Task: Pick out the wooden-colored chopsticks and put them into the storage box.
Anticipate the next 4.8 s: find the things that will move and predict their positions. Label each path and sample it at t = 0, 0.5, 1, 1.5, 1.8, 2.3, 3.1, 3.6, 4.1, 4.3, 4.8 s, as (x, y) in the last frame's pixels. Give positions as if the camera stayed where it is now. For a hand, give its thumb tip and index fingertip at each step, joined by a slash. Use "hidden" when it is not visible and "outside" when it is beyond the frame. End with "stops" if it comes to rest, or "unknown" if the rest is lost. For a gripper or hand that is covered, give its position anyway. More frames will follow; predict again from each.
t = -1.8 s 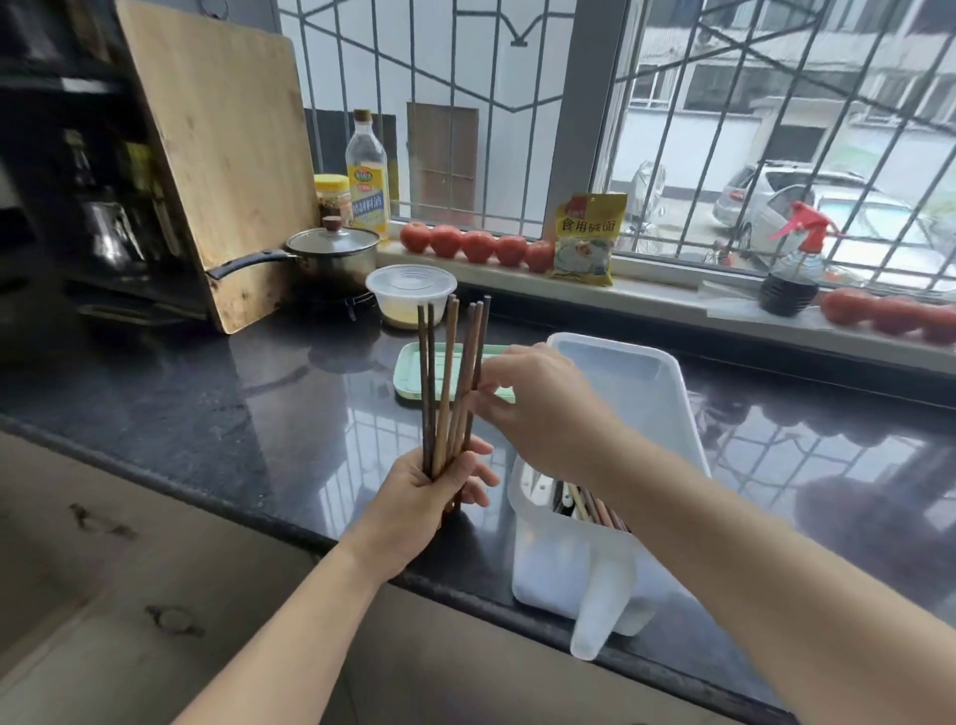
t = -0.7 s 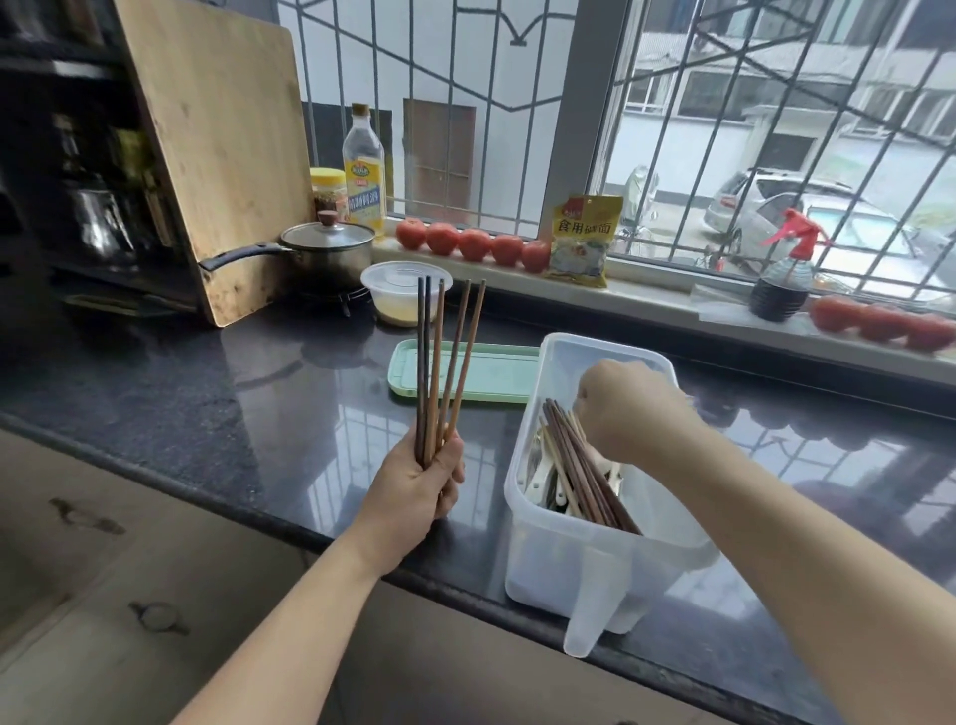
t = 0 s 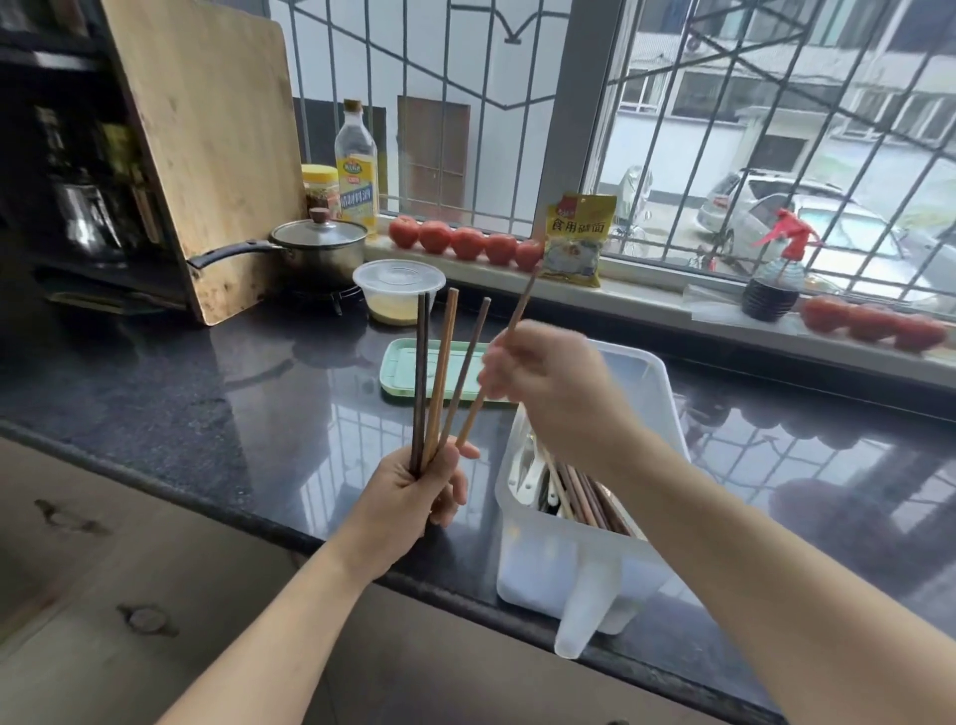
bunch of chopsticks: (436, 398) (430, 384) (444, 387) (446, 395) (425, 383) (424, 383) (418, 382) (437, 381) (454, 394) (470, 405) (431, 379)
light wooden chopstick: (497, 359) (591, 443) hidden hidden hidden hidden hidden hidden hidden hidden hidden
dark brown wooden chopstick: (462, 381) (461, 380) (460, 379) (469, 389) (640, 292) hidden hidden hidden hidden hidden hidden
wooden chopstick: hidden hidden hidden hidden hidden (442, 375) (630, 285) (585, 437) hidden hidden hidden
wooden chopstick: hidden hidden hidden hidden hidden (431, 375) (431, 374) (449, 373) (472, 382) (491, 393) (724, 264)
left hand: (453, 446)/(477, 456) (445, 440)/(436, 452) (449, 443)/(462, 451) (455, 449)/(472, 453) (438, 435)/(456, 442) (433, 437)/(449, 437) (435, 432)/(456, 435) (437, 434)/(459, 439) (454, 444)/(478, 431) (470, 450)/(489, 436) (430, 423)/(464, 428)
right hand: (493, 349)/(482, 363) (585, 423)/(595, 435) (579, 398)/(573, 406) (457, 389)/(454, 394) (643, 235)/(635, 256) (600, 405)/(596, 424) (662, 230)/(637, 259) (577, 408)/(586, 427) (506, 357)/(494, 353) (486, 385)/(483, 394) (781, 174)/(735, 211)

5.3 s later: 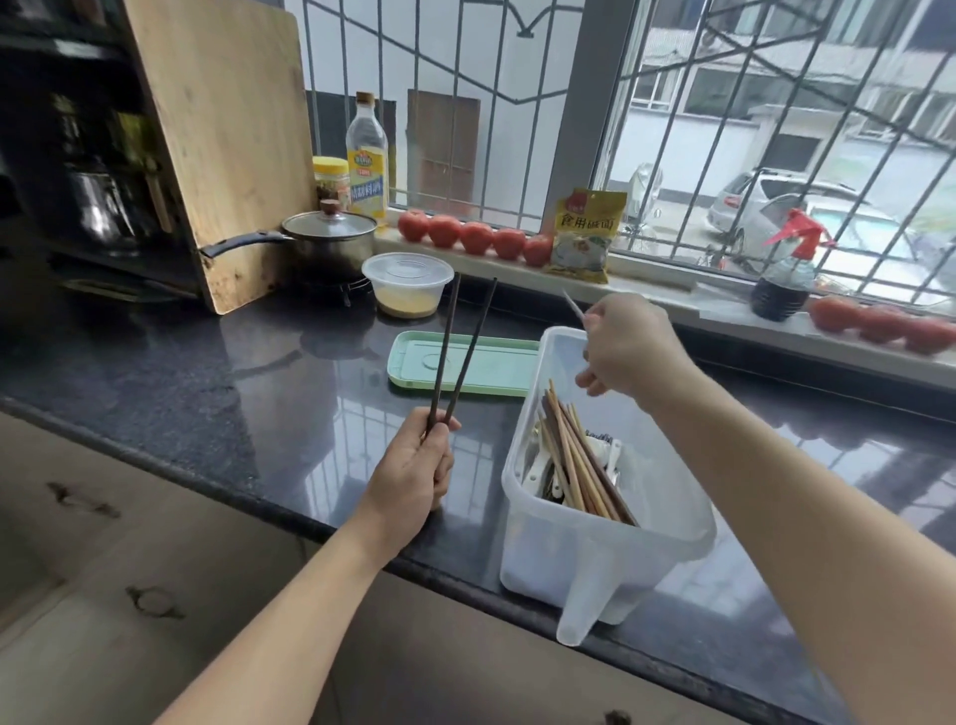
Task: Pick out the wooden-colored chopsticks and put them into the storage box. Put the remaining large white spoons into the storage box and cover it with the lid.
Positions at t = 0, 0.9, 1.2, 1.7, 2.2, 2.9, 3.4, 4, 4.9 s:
bunch of chopsticks: (450, 377) (450, 376) (452, 375) (474, 382) (456, 372) (595, 244) (605, 456) hidden hidden
wooden chopstick: (605, 351) (612, 426) hidden hidden hidden hidden hidden hidden hidden
left hand: (438, 425)/(455, 434) (439, 430)/(454, 441) (442, 430)/(457, 441) (465, 434)/(485, 438) (438, 431)/(464, 422) (587, 311)/(611, 326) (489, 398)/(506, 382) (731, 378)/(800, 385) (842, 581)/(869, 604)
right hand: (604, 323)/(591, 340) (577, 355)/(581, 386) (589, 370)/(569, 358) (559, 288)/(547, 303) (573, 391)/(588, 416) (579, 257)/(556, 297) (619, 436)/(613, 446) (724, 386)/(702, 405) outside

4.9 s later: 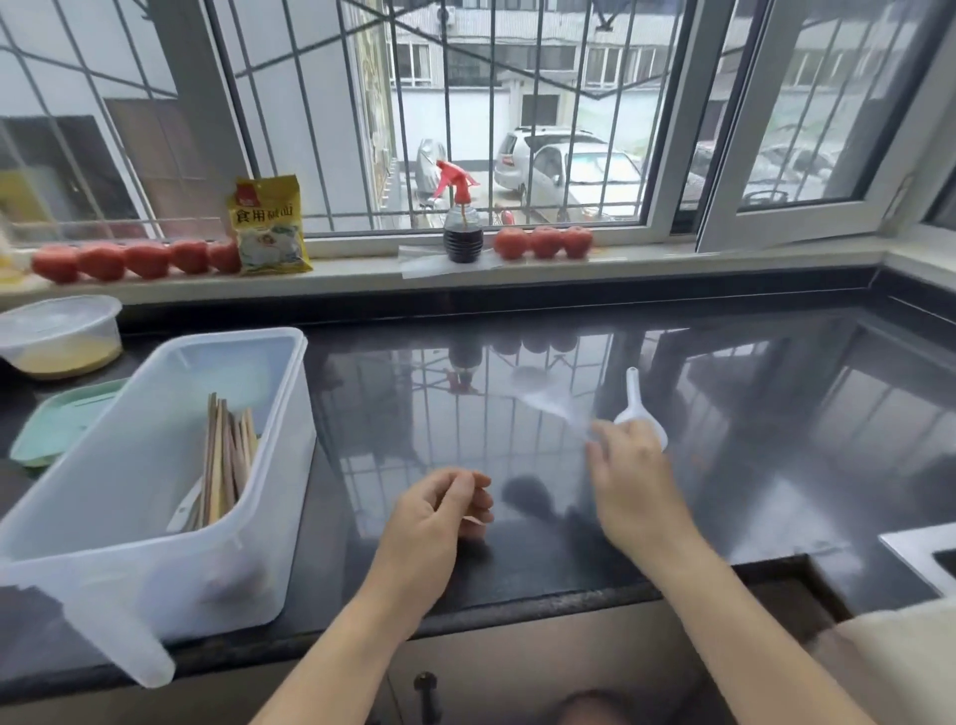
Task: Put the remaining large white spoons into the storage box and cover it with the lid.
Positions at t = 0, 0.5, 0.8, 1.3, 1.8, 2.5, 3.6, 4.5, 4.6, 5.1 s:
large white spoon: (560, 407) (419, 452) (433, 450) outside outside outside (179, 443) (177, 488) stops
large white ladle spoon: (638, 416) (631, 408) (628, 411) (270, 270) (58, 355) (258, 437) (275, 452) stops
green box lid: (78, 419) (78, 419) (78, 419) (78, 419) (78, 419) (78, 419) (78, 419) (125, 413) (97, 411) (12, 214)
left hand: (463, 477)/(486, 486) (429, 462)/(445, 491) (449, 472)/(459, 500) outside outside/(17, 443) outside outside (27, 467)/(43, 467) outside/(1, 459) outside
right hand: (598, 442)/(588, 454) (610, 433)/(637, 416) (623, 437)/(628, 406) (255, 181)/(193, 143) outside (170, 366)/(213, 381) (187, 381)/(191, 396) (243, 363)/(221, 370) (241, 364)/(219, 371) (197, 163)/(176, 194)

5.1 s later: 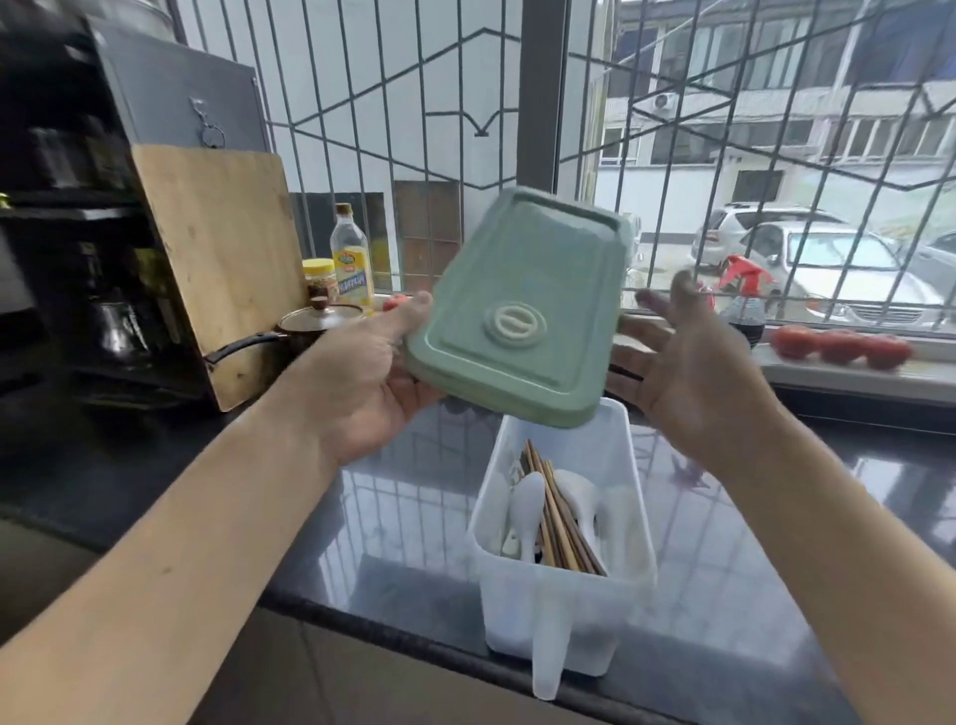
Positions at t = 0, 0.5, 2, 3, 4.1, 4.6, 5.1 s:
green box lid: (526, 303) (643, 395) (654, 474) (662, 494) outside outside outside
translucent storage box: (560, 531) (575, 535) (646, 546) (660, 570) outside outside outside
left hand: (428, 300)/(464, 308) (506, 503)/(496, 540) (525, 431)/(526, 406) (605, 561)/(593, 475) outside outside outside
right hand: (666, 280)/(620, 296) (696, 379)/(710, 360) (763, 439)/(762, 423) (711, 602)/(710, 468) outside outside outside

